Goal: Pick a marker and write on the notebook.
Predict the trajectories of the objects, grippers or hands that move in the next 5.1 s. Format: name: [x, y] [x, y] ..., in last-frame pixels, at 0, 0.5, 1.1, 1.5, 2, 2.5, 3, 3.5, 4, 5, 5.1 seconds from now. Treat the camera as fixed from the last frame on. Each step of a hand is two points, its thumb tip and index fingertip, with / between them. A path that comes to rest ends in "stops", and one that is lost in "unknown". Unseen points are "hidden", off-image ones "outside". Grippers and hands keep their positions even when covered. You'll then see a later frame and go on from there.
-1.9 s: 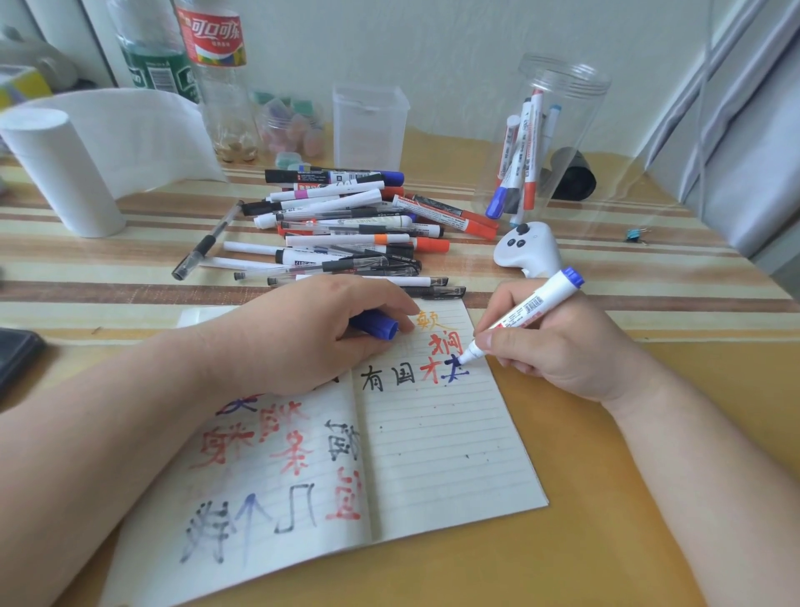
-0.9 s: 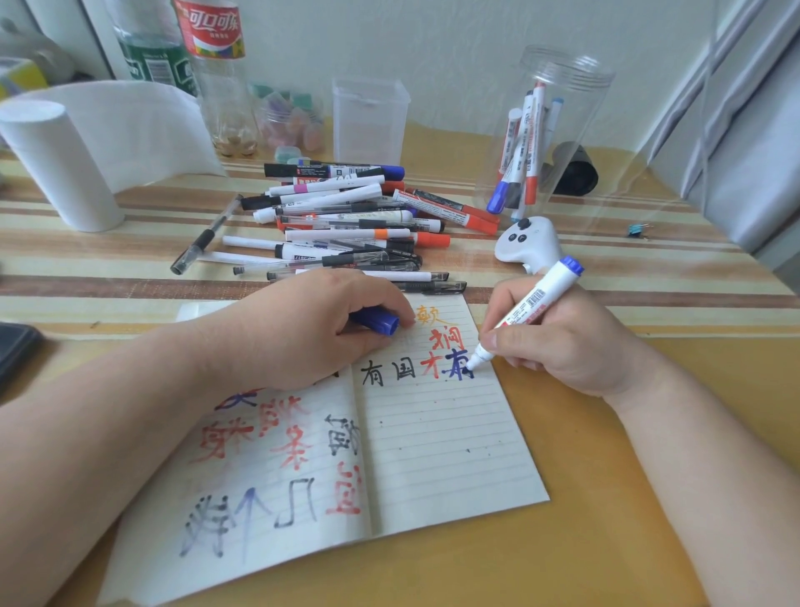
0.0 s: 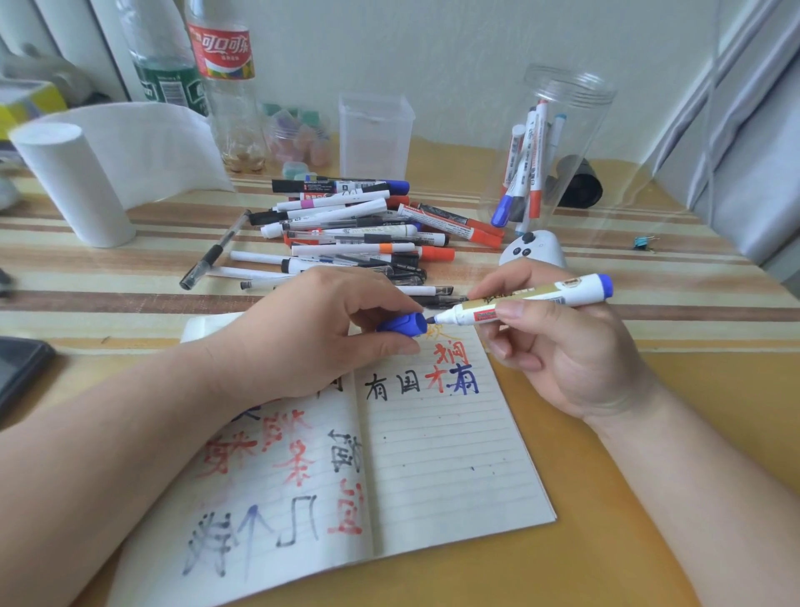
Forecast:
white marker with blue end: [525, 302] [493, 310] [474, 319] [465, 321] [450, 297] [471, 196] [606, 71] [553, 165] stops
blue marker cap: [404, 324] [393, 314] [390, 321] [384, 326] [376, 307] [402, 211] [579, 109] hidden hidden hidden hidden
slim red and white marker: [405, 253] [405, 253] [405, 253] [405, 253] [405, 253] [405, 253] [405, 253] [405, 253] [406, 244] [418, 237] [429, 253]
slim red marker cap: [438, 254] [438, 254] [438, 254] [438, 254] [438, 254] [438, 254] [438, 254] [438, 254] [454, 243] hidden hidden
left hand: [416, 341]/[420, 312] [413, 321]/[418, 302] [413, 331]/[415, 313] [409, 332]/[402, 320] [408, 315]/[400, 298] [373, 231]/[373, 228] [344, 233]/[355, 230] [269, 212]/[300, 200] [290, 214]/[305, 205] [377, 267]/[388, 277] [392, 275]/[401, 290]
right hand: [502, 308]/[475, 299] [475, 306]/[485, 301] [467, 331]/[458, 309] [460, 321]/[453, 321] [458, 302]/[459, 286] [476, 183]/[476, 181] outside [440, 230]/[428, 222] [455, 245]/[430, 234] [394, 221]/[407, 241] [398, 248]/[411, 258]

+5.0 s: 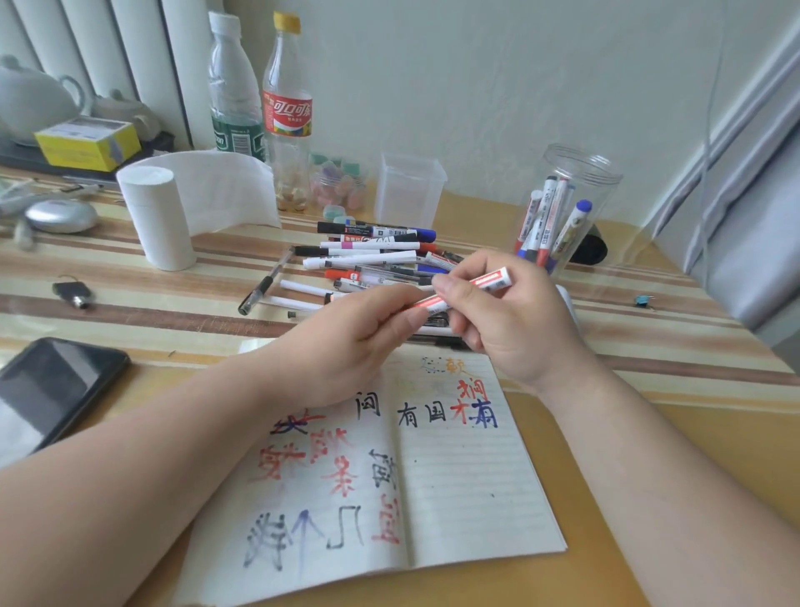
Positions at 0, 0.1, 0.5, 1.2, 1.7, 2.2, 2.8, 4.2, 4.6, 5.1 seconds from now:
slim red and white marker: [460, 292] [469, 306] [487, 322] [544, 323] [491, 397] [486, 401] [483, 401] [486, 405] [494, 396] [527, 379]
slim red marker cap: hidden hidden hidden [399, 340] [402, 362] [412, 363] [408, 363] [408, 370] [409, 366] [412, 348]
left hand: [421, 312]/[427, 320] [434, 320]/[437, 332] [446, 330]/[447, 348] [419, 280]/[454, 305] [434, 309]/[452, 346] [438, 316]/[453, 354] [437, 315]/[448, 354] [439, 319]/[451, 356] [436, 317]/[456, 353] [394, 358]/[441, 328]
right hand: [438, 275]/[449, 293] [442, 298]/[452, 307] [453, 313]/[448, 330] [497, 293]/[531, 313] [445, 425]/[455, 418] [433, 415]/[450, 417] [430, 423]/[451, 425] [442, 431]/[453, 432] [449, 423]/[463, 424] [479, 399]/[488, 403]

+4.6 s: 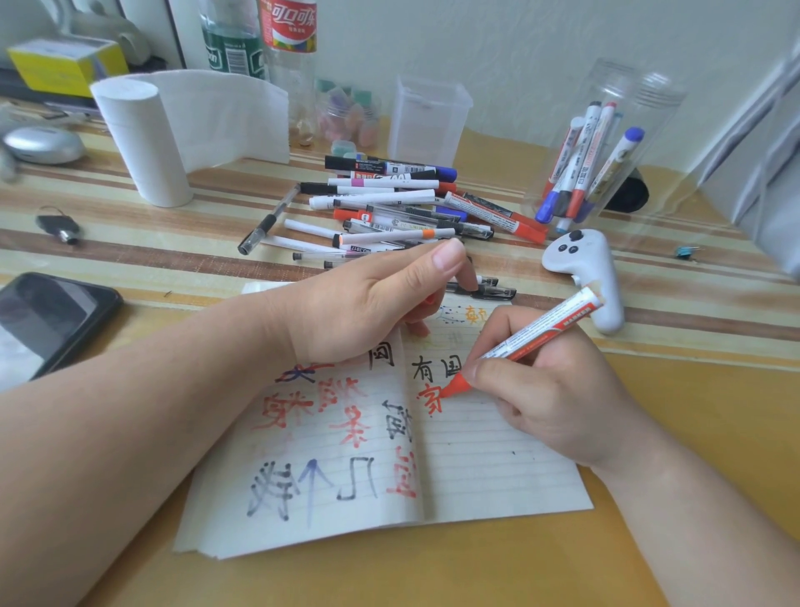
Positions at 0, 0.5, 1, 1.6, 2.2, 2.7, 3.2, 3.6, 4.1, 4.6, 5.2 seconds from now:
slim red and white marker: [525, 339] [566, 320] [575, 313] [588, 301] [557, 290] [513, 283] [491, 301] [486, 291] [469, 235] outside [586, 143]
slim red marker cap: [428, 302] [429, 287] [441, 315] [454, 299] [463, 298] [435, 280] [439, 295] [501, 234] [587, 150] [683, 56] [577, 192]
left hand: [461, 246]/[479, 294] [409, 301]/[462, 267] [454, 329]/[506, 256] [475, 293]/[472, 291] [487, 295]/[482, 284] [462, 278]/[456, 279] [467, 288]/[458, 292] [464, 286]/[453, 285] [467, 271]/[431, 288] [430, 250]/[431, 247] [383, 236]/[405, 218]
right hand: [469, 370]/[484, 372] [504, 345]/[514, 349] [511, 309]/[519, 310] [546, 290]/[533, 287] [500, 276]/[499, 330] [553, 253]/[553, 305] [530, 282]/[540, 298] [499, 285]/[492, 284] [466, 202]/[468, 228] outside [484, 202]/[480, 198]

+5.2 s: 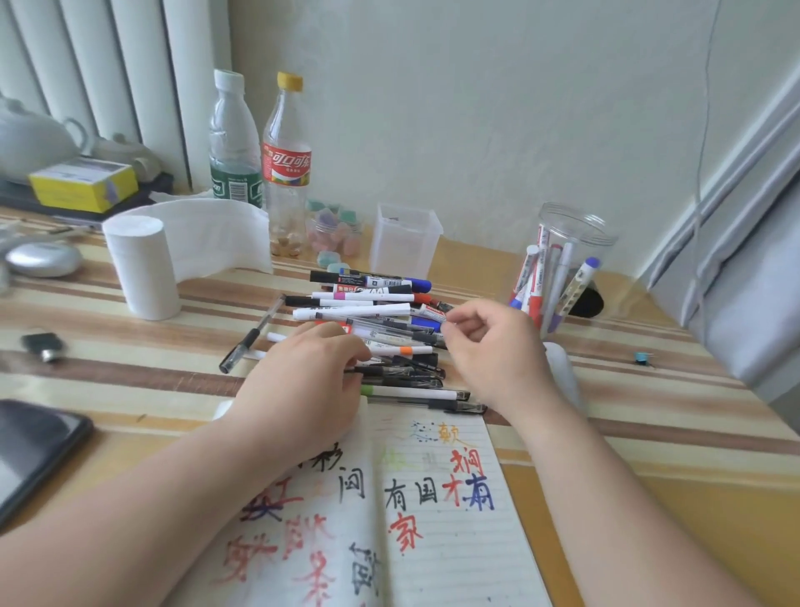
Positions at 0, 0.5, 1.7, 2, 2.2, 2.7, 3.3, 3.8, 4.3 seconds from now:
all-white paint marker: [351, 312] [348, 311] [500, 405] [492, 421] [500, 419] [525, 423] [529, 434] [520, 438] [522, 439]
white marker cap: [306, 314] [302, 310] [410, 407] [407, 414] [405, 418] [399, 428] hidden hidden hidden
left hand: [352, 358]/[374, 339] [370, 374]/[367, 366] [432, 405]/[414, 393] [425, 415]/[429, 408] [438, 418]/[435, 424] [408, 412]/[419, 392] [420, 406]/[423, 411] [416, 393]/[430, 401] [421, 401]/[435, 409]
right hand: [445, 324]/[442, 323] [394, 313]/[380, 305] [452, 394]/[451, 396] [438, 411]/[449, 413] [447, 404]/[458, 418] [485, 428]/[452, 431] [472, 467]/[482, 468] [466, 472]/[480, 475] [466, 474]/[480, 477]

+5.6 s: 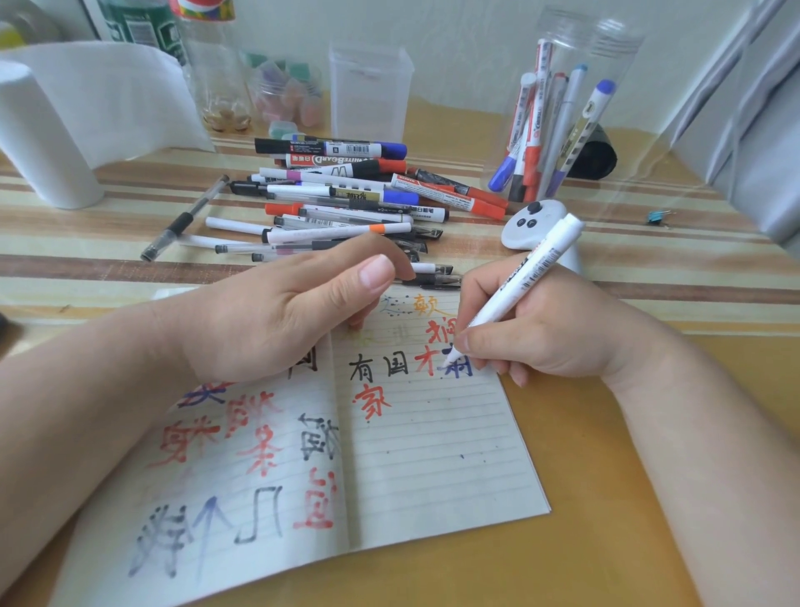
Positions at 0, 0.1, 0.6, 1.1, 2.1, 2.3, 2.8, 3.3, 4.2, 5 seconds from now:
all-white paint marker: [515, 288] [517, 284] [523, 286] [532, 278] [532, 278] [553, 257] [523, 270] [497, 286] [576, 85] [553, 124]
white marker cap: hidden hidden hidden hidden [365, 291] [380, 299] [383, 302] [383, 295] [483, 128] hidden
left hand: [385, 264]/[420, 274] [384, 252]/[417, 279] [381, 259]/[403, 269] [378, 273]/[405, 262] [360, 290]/[404, 274] [386, 311]/[429, 245] [397, 319]/[442, 218] [413, 300]/[408, 298] [388, 224]/[374, 244] [336, 235]/[341, 249]
right hand: [455, 340]/[473, 338] [461, 337]/[476, 336] [459, 339]/[478, 337] [473, 333]/[484, 333] [482, 333]/[490, 335] [470, 296]/[475, 294] [465, 280]/[460, 270] [434, 289]/[435, 286] [547, 60]/[541, 90] outside

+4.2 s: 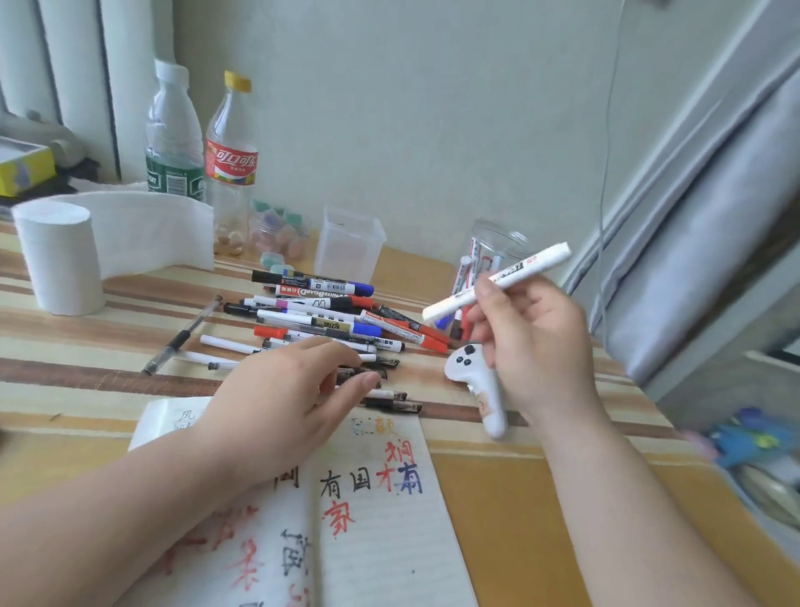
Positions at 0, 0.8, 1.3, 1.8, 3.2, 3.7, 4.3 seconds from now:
thick red whiteboard marker: [402, 330] [402, 330] [396, 322] [426, 336] [482, 387] [453, 460] [440, 458]
thick red marker cap: [435, 345] [435, 345] [412, 355] [378, 368] [343, 399] [346, 414] [347, 414]
left hand: [372, 370]/[357, 379] [322, 364]/[324, 375] [326, 365]/[328, 377] [367, 373]/[353, 367] [363, 412]/[387, 365] [364, 435]/[388, 379] [356, 458]/[393, 386]
right hand: [480, 277]/[476, 295] [513, 209]/[518, 207] [417, 339]/[406, 324] [393, 336]/[393, 351] [466, 387]/[429, 398] [406, 489]/[406, 482] [391, 489]/[394, 486]

